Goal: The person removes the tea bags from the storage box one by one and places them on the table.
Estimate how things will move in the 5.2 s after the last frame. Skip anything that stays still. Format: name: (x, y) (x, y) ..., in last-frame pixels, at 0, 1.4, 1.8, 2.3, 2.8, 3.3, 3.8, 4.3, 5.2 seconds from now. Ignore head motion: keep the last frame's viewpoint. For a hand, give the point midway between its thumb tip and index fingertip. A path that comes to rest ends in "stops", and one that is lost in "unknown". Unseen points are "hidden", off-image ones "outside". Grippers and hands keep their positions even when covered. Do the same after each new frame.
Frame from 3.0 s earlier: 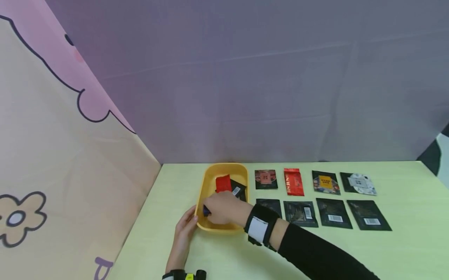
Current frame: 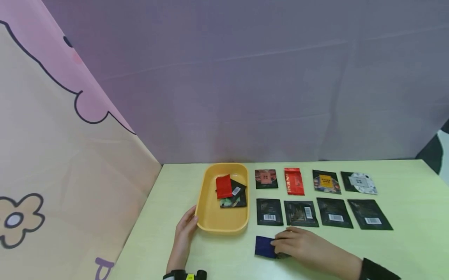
right hand: (280, 253) (274, 261) (272, 258) (268, 242) (251, 217) (237, 204) (230, 196) (224, 192) (224, 193)

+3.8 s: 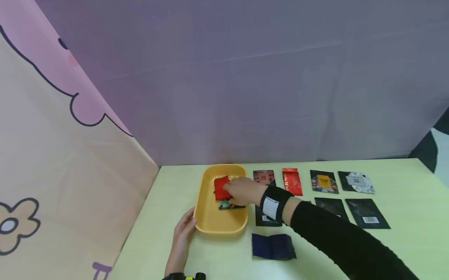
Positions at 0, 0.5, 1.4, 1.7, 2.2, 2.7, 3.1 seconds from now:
right hand: (229, 197) (222, 194) (223, 194) (222, 194) (220, 193) (224, 183) (225, 183)

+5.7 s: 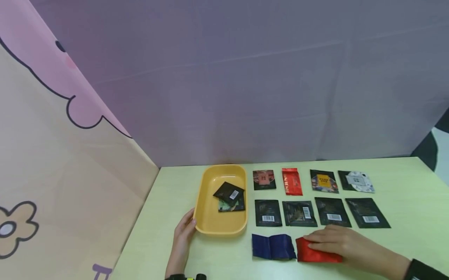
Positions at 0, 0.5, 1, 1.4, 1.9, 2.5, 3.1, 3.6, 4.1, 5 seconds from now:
plain red tea packet: (318, 251) (317, 248) (316, 247) (309, 251) stops
right hand: (315, 253) (317, 248) (317, 243) (307, 225) (267, 205) (235, 194) (228, 196) (225, 198) (224, 200) (223, 189)

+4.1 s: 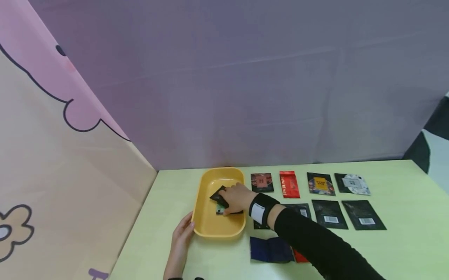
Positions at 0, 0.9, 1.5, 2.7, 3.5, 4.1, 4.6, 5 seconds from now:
black tea packet with barcode: (223, 197) (222, 190) (216, 205) (267, 226) (310, 234) (337, 234) (344, 242) (344, 246)
right hand: (222, 203) (221, 192) (219, 206) (268, 225) (314, 237) (341, 239) (346, 248) (341, 254)

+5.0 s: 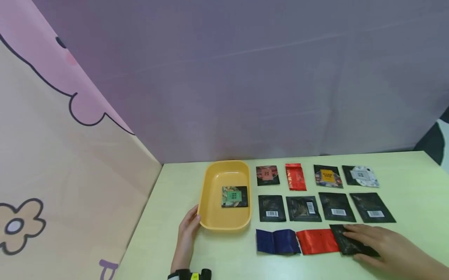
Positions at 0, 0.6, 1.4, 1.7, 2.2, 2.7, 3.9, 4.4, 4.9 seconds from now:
green patterned tea packet: (234, 196) (234, 196) (234, 196) (234, 196) (234, 196) (234, 196) (230, 196) (228, 194) (226, 190)
right hand: (348, 247) (346, 246) (299, 224) (277, 215) (248, 199) (233, 198) (225, 199) (221, 195) (219, 192)

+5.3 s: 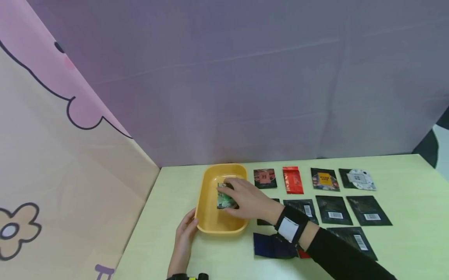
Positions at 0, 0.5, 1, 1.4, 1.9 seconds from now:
green patterned tea packet: (229, 196) (262, 203) (294, 214) (317, 225) (348, 239)
right hand: (222, 199) (255, 207) (285, 219) (306, 230) (335, 243)

